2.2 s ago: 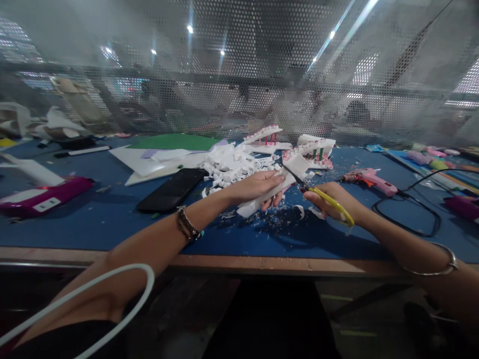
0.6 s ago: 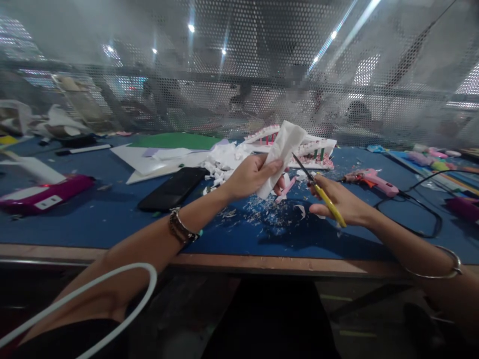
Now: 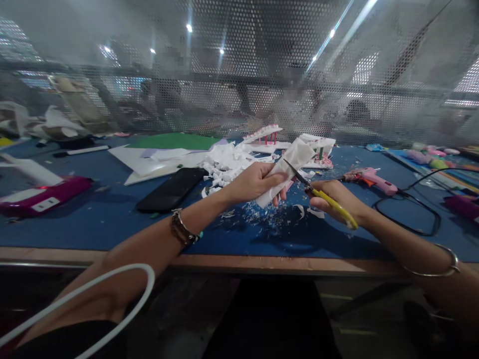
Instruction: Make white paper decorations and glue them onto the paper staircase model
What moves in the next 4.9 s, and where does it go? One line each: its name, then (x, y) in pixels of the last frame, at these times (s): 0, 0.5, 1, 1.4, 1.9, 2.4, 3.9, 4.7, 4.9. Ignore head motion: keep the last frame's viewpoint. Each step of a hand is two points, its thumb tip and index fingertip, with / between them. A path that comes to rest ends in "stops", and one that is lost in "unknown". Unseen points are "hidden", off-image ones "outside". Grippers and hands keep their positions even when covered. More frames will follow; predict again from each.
yellow-handled scissors: (314, 191) (315, 190) (314, 193) (314, 191) (315, 189) (323, 173) (313, 196) stops
white paper strip: (284, 173) (283, 171) (283, 177) (279, 180) (275, 185) (288, 197) (288, 165) (286, 163) (293, 172)
left hand: (289, 177)/(288, 184) (287, 175)/(285, 186) (290, 181)/(287, 190) (289, 180)/(283, 191) (287, 180)/(289, 185) (301, 194)/(302, 174) (293, 172)/(285, 182) (291, 173)/(284, 180) (297, 185)/(290, 189)
right hand: (308, 202)/(320, 203) (307, 201)/(323, 206) (303, 201)/(321, 207) (302, 199)/(326, 206) (305, 196)/(324, 207) (303, 196)/(317, 191) (302, 209)/(310, 204) (300, 210)/(315, 205) (299, 212)/(307, 204)

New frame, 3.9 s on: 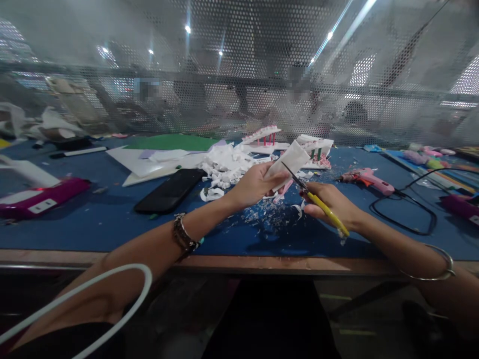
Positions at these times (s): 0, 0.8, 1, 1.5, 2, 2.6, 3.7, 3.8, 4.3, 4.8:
yellow-handled scissors: (311, 196) (309, 195) (310, 197) (311, 196) (315, 176) (283, 161) (279, 168) stops
white paper strip: (286, 166) (284, 164) (291, 173) (288, 175) (270, 179) (275, 207) (310, 230) (310, 230) (314, 222) (313, 222)
left hand: (291, 173)/(283, 182) (289, 174)/(282, 181) (295, 185)/(288, 190) (295, 186)/(287, 193) (277, 173)/(277, 179) (268, 191)/(262, 196) (284, 234)/(287, 235) (285, 238)/(287, 239) (290, 242)/(287, 244) (290, 236)/(285, 239)
right hand: (300, 209)/(308, 204) (298, 210)/(313, 205) (297, 212)/(305, 205) (296, 203)/(319, 208) (305, 180)/(322, 189) (276, 160)/(283, 157) (318, 223)/(310, 219) (315, 222)/(308, 216) (296, 243)/(298, 246) (302, 241)/(302, 245)

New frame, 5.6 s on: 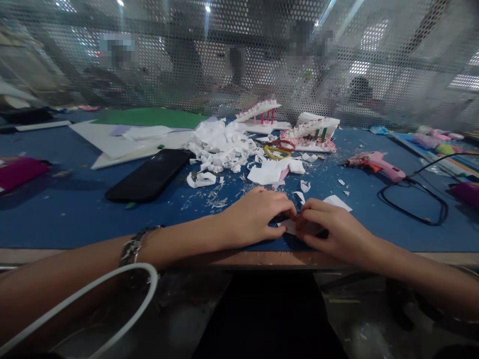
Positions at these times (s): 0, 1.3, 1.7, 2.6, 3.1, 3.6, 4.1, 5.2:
white paper strip: (314, 214) hidden (292, 203) (291, 206) (292, 207) (293, 207) (293, 217) (294, 209)
left hand: (285, 226)/(293, 222) (323, 126)/(311, 137) (302, 239)/(292, 239) (299, 235)/(291, 239) (301, 239)/(293, 241) (298, 235)/(289, 239) (294, 236)/(297, 225) (296, 241)/(293, 236)
right hand: (302, 234)/(298, 233) (333, 136)/(329, 140) (311, 232)/(311, 239) (305, 235)/(303, 236) (304, 234)/(305, 237) (306, 234)/(303, 238) (312, 231)/(307, 235) (306, 238)/(300, 238)

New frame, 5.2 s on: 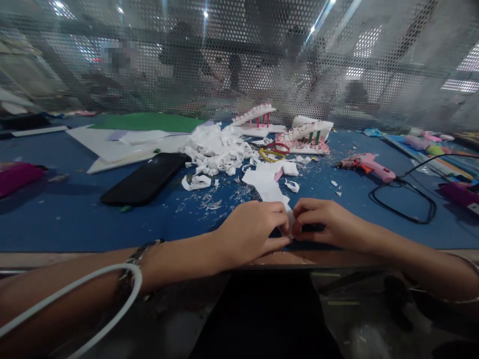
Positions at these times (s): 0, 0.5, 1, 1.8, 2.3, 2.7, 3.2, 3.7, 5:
white paper strip: (286, 209) (286, 209) (283, 207) (283, 204) (282, 201) (288, 187) (284, 172) (294, 172) (301, 176)
left hand: (288, 241)/(286, 236) (285, 235)/(282, 237) (286, 240)/(288, 240) (293, 241)/(287, 235) (289, 232)/(287, 231) (289, 190)/(287, 192) (296, 155)/(295, 158) (289, 157)/(289, 161) (295, 169)/(296, 166)
right hand: (297, 238)/(292, 239) (297, 236)/(292, 238) (293, 232)/(293, 233) (298, 235)/(292, 236) (298, 235)/(295, 234) (295, 187)/(294, 188) (298, 155)/(296, 150) (296, 160)/(290, 155) (295, 163)/(296, 166)

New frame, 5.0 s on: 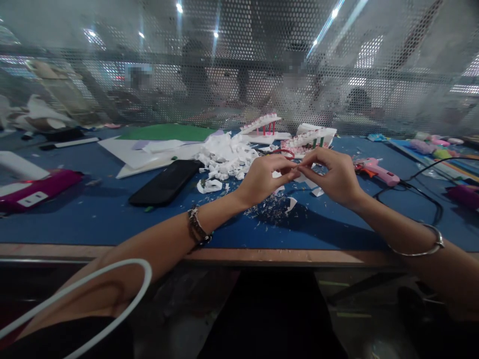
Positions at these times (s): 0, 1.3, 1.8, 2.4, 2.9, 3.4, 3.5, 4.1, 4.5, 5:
white paper strip: (305, 179) (297, 186) (303, 185) (300, 192) (308, 188) (309, 182) (310, 180) (298, 184) (306, 188) (309, 179)
left hand: (300, 172)/(301, 170) (301, 165)/(293, 166) (299, 164)/(301, 165) (301, 163)/(301, 164) (298, 163)/(299, 164) (302, 170)/(306, 166) (304, 171)/(307, 165) (300, 161)/(295, 159) (302, 163)/(299, 156) (302, 164)/(304, 163)
right hand: (300, 167)/(301, 170) (299, 168)/(302, 167) (301, 167)/(307, 168) (302, 170)/(304, 164) (304, 170)/(296, 164) (303, 167)/(305, 167) (303, 166)/(306, 163) (303, 163)/(303, 164) (305, 162)/(306, 165) (310, 163)/(308, 163)

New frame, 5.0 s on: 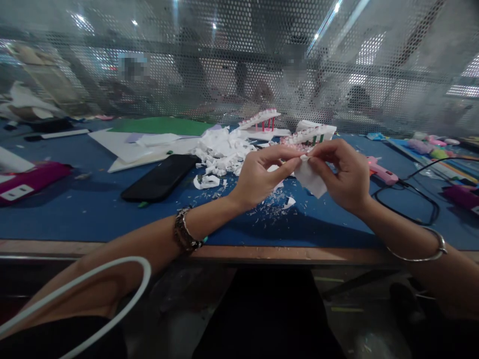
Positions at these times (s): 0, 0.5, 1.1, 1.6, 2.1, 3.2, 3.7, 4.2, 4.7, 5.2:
white paper strip: (310, 177) (308, 184) (308, 186) (305, 188) (304, 193) (300, 173) (303, 175) (309, 178) (311, 178) (314, 184)
left hand: (303, 160)/(305, 159) (307, 160)/(304, 159) (306, 163)/(298, 158) (298, 162)/(306, 162) (306, 167)/(303, 166) (304, 160)/(294, 164) (305, 165)/(298, 171) (304, 171)/(307, 167) (301, 166)/(307, 158) (303, 165)/(303, 161)
right hand: (310, 160)/(309, 159) (309, 161)/(308, 162) (304, 164)/(305, 165) (305, 164)/(308, 164) (304, 165)/(310, 163) (303, 164)/(296, 161) (306, 165)/(297, 169) (306, 165)/(303, 167) (307, 160)/(307, 163) (305, 161)/(307, 163)

